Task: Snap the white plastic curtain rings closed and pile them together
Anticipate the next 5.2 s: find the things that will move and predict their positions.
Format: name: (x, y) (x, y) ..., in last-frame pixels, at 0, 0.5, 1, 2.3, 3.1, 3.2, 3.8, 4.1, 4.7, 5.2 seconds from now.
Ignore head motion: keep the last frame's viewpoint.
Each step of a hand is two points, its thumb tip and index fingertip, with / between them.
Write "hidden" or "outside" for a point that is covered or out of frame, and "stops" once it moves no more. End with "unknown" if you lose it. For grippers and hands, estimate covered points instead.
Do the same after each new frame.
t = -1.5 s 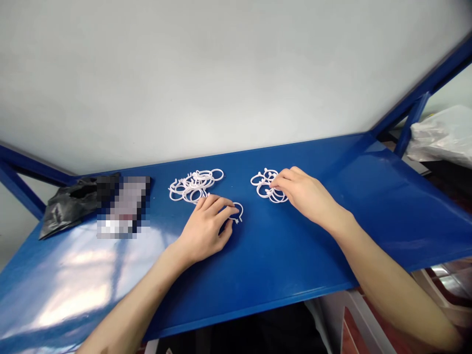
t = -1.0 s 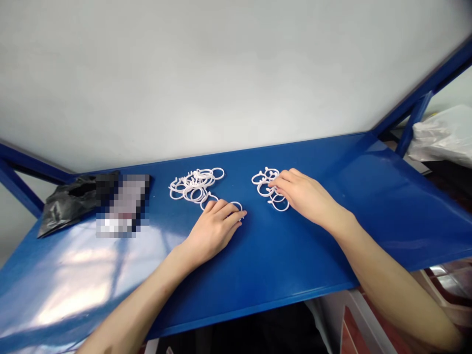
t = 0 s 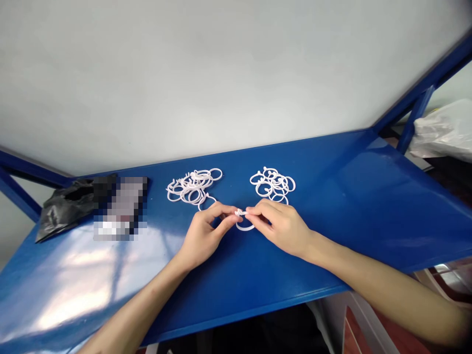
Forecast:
white plastic curtain ring: (245, 220) (241, 223) (281, 177) hidden hidden hidden hidden hidden hidden hidden
white plastic curtain ring: (207, 204) (207, 204) (209, 204) (237, 215) (240, 227) (241, 228) (290, 191) (287, 195) hidden hidden
white plastic curtain ring: hidden hidden hidden hidden hidden hidden hidden hidden (206, 194) (245, 213)
left hand: (238, 215)/(240, 216) (236, 215)/(241, 215) (217, 206)/(215, 199) (233, 212)/(237, 212) (235, 219)/(239, 228) (234, 219)/(237, 229) (210, 192)/(207, 181) (205, 192)/(205, 187) (209, 192)/(210, 190) (239, 226)/(245, 226)
right hand: (250, 215)/(249, 218) (245, 221)/(243, 224) (280, 167)/(276, 170) (245, 216)/(236, 209) (247, 225)/(234, 218) (247, 226)/(235, 220) (288, 182)/(282, 183) (286, 188)/(283, 192) (283, 180)/(283, 184) (247, 211)/(243, 202)

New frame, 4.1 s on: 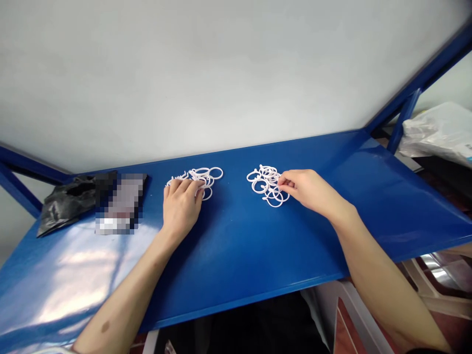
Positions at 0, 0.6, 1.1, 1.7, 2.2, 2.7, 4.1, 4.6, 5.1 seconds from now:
white plastic curtain ring: hidden (204, 190) (242, 208) (237, 214) (236, 219) (237, 217) hidden hidden hidden
white plastic curtain ring: hidden hidden hidden hidden hidden hidden (236, 203) (241, 207) (238, 218)
left hand: (203, 188)/(204, 184) (207, 188)/(208, 186) (236, 220)/(242, 220) (228, 208)/(233, 213) (227, 213)/(235, 220) (228, 212)/(233, 219) (234, 215)/(239, 214) (229, 204)/(233, 205) (229, 210)/(237, 212)
right hand: (282, 185)/(279, 189) (278, 177)/(278, 180) (243, 206)/(240, 197) (241, 214)/(238, 218) (243, 220)/(238, 227) (242, 219)/(236, 222) (243, 210)/(240, 200) (251, 208)/(242, 200) (245, 218)/(239, 218)

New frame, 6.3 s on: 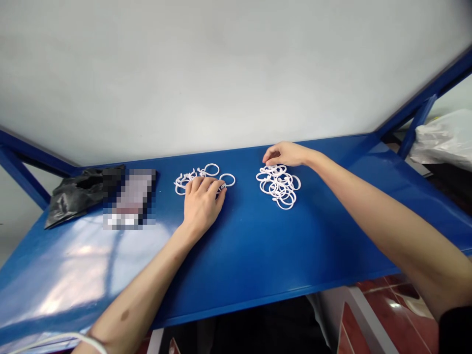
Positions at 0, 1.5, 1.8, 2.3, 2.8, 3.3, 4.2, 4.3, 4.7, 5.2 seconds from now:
white plastic curtain ring: (227, 180) (245, 217) (264, 193) (291, 174) (291, 173) (292, 173) hidden hidden hidden hidden
white plastic curtain ring: hidden (219, 186) (219, 186) (219, 186) (221, 188) (224, 190) (236, 189) (241, 192) (253, 200) (251, 209)
left hand: (225, 188)/(226, 184) (237, 209)/(242, 212) (233, 201)/(236, 191) (219, 195)/(221, 191) (222, 194)/(223, 192) (225, 196)/(226, 194) (231, 201)/(239, 199) (233, 206)/(244, 203) (240, 210)/(241, 201) (243, 207)/(246, 211)
right hand: (267, 164)/(264, 164) (250, 218)/(241, 218) (267, 189)/(262, 188) (290, 168)/(288, 169) (292, 164)/(288, 171) (290, 164)/(289, 177) (294, 159)/(289, 156) (280, 171)/(274, 167) (260, 200)/(254, 189) (258, 205)/(246, 197)

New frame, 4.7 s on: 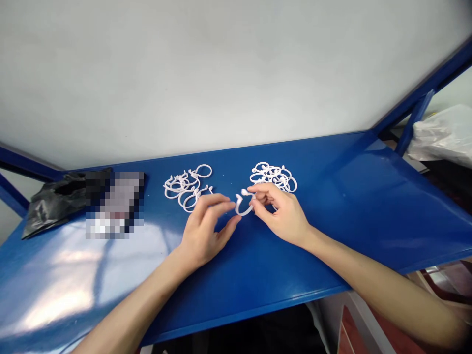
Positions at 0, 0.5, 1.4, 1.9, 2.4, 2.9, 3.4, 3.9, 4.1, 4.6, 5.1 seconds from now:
white plastic curtain ring: (245, 204) (244, 213) (284, 168) (288, 172) hidden hidden hidden hidden hidden hidden hidden
white plastic curtain ring: hidden (206, 197) (206, 197) (209, 194) (211, 189) (234, 207) (244, 214) (241, 225) (260, 191) (287, 175) hidden
white plastic curtain ring: (204, 171) (204, 171) (204, 171) (204, 171) (204, 171) (204, 171) (204, 171) (204, 171) (204, 171) (209, 179) (222, 183)
left hand: (233, 213)/(234, 204) (236, 210)/(240, 214) (220, 197)/(218, 187) (214, 199)/(211, 199) (215, 196)/(212, 201) (239, 220)/(243, 221) (232, 209)/(236, 208) (232, 217)/(239, 221) (222, 201)/(228, 197) (213, 194)/(212, 180) (218, 194)/(221, 192)
right hand: (254, 202)/(247, 191) (252, 207)/(239, 200) (285, 165)/(283, 161) (289, 166)/(289, 171) (292, 157)/(293, 154) (243, 213)/(242, 213) (249, 207)/(244, 208) (245, 223)/(236, 225) (266, 185)/(258, 185) (289, 170)/(288, 170) (295, 159)/(292, 159)

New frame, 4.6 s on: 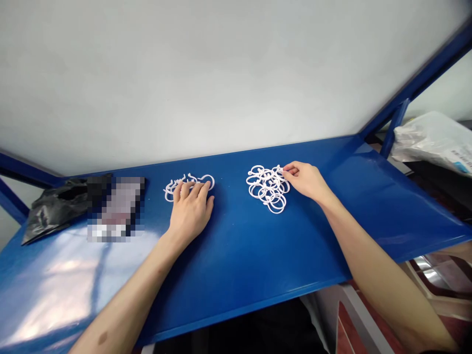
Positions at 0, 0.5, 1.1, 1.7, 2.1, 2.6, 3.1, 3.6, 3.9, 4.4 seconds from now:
white plastic curtain ring: (207, 182) (220, 186) (238, 206) (234, 218) (285, 182) (293, 196) stops
white plastic curtain ring: (196, 204) (196, 204) (196, 204) (196, 204) (199, 202) (203, 200) (218, 200) (235, 209) stops
white plastic curtain ring: (192, 200) (192, 200) (192, 200) (192, 200) (197, 198) (202, 196) (216, 197) (234, 205) (232, 206) (205, 197)
left hand: (212, 196)/(211, 183) (217, 196)/(219, 194) (230, 209)/(232, 203) (232, 213)/(235, 216) (211, 202)/(207, 196) (207, 198)/(208, 189) (211, 197)/(214, 192) (231, 207)/(232, 200) (230, 208)/(232, 200) (229, 207)/(233, 206)
right hand: (283, 173)/(283, 172) (288, 162)/(285, 162) (249, 206)/(242, 200) (242, 222)/(231, 221) (282, 170)/(279, 170) (295, 181)/(289, 181) (257, 196)/(253, 189) (243, 207)/(243, 205) stops

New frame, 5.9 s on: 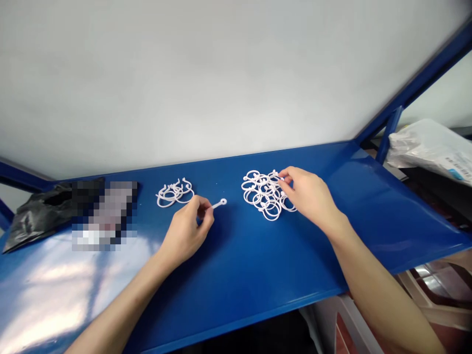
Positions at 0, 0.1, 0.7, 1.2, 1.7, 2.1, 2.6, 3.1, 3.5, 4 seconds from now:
white plastic curtain ring: (218, 205) (223, 208) (226, 222) (264, 195) (288, 200) hidden hidden hidden hidden hidden
white plastic curtain ring: hidden hidden hidden hidden (191, 191) (195, 192) (223, 202) (232, 223) (231, 227) (248, 201)
left hand: (211, 210)/(208, 211) (214, 207)/(211, 212) (223, 217)/(226, 220) (206, 201)/(205, 195) (193, 199)/(195, 197) (199, 199)/(199, 197) (217, 218)/(226, 213) (224, 216)/(228, 213) (222, 221)/(227, 225) (216, 208)/(220, 199)
right hand: (281, 181)/(279, 179) (260, 193)/(259, 191) (237, 225)/(227, 222) (261, 193)/(258, 193) (285, 186)/(286, 191) (286, 186)/(289, 197) (251, 202)/(247, 193) (239, 220)/(235, 221) (237, 226)/(231, 230) (255, 199)/(247, 199)

